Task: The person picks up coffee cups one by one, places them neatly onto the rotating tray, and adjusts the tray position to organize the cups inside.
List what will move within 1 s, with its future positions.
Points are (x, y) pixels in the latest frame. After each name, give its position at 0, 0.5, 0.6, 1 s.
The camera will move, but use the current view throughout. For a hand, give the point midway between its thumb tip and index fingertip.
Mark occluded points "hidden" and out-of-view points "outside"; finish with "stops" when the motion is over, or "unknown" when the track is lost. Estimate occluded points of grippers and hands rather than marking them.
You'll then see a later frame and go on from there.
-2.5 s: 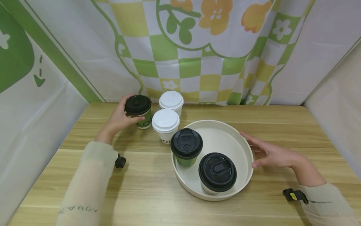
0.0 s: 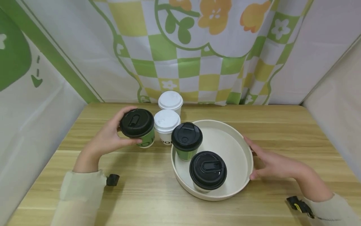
right hand: (240, 153) (235, 137) (232, 135) (224, 132)

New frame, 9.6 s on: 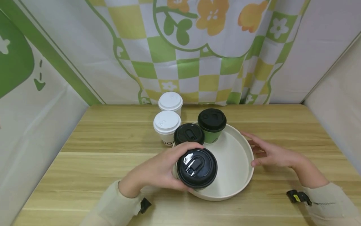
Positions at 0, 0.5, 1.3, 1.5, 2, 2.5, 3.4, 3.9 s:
left hand: (193, 168) (193, 167) (194, 167) (193, 167) (190, 165) (171, 157) (149, 124) (151, 118)

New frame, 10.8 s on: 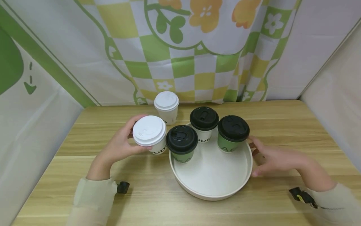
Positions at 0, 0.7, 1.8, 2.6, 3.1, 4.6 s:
green cup with black lid: (182, 144) (182, 145) (184, 139) (185, 135) (187, 133) (187, 133)
white cup with white lid: (151, 134) (150, 135) (149, 135) (150, 137) (158, 143) (186, 160)
green cup with black lid: (232, 133) (232, 134) (236, 138) (238, 141) stops
white cup with black lid: (204, 124) (204, 124) (209, 124) (212, 124) stops
left hand: (146, 131) (144, 131) (143, 132) (144, 135) (153, 141) (180, 157)
right hand: (241, 151) (238, 140) (240, 146) (241, 147) stops

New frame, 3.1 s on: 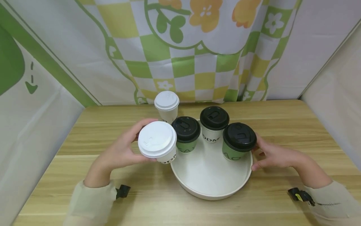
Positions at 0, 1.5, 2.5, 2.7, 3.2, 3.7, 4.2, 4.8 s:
white cup with white lid: (159, 143) (186, 160) (188, 163) stops
left hand: (153, 140) (180, 157) (183, 160) (182, 160) (168, 157) (152, 138) (146, 123) (154, 111)

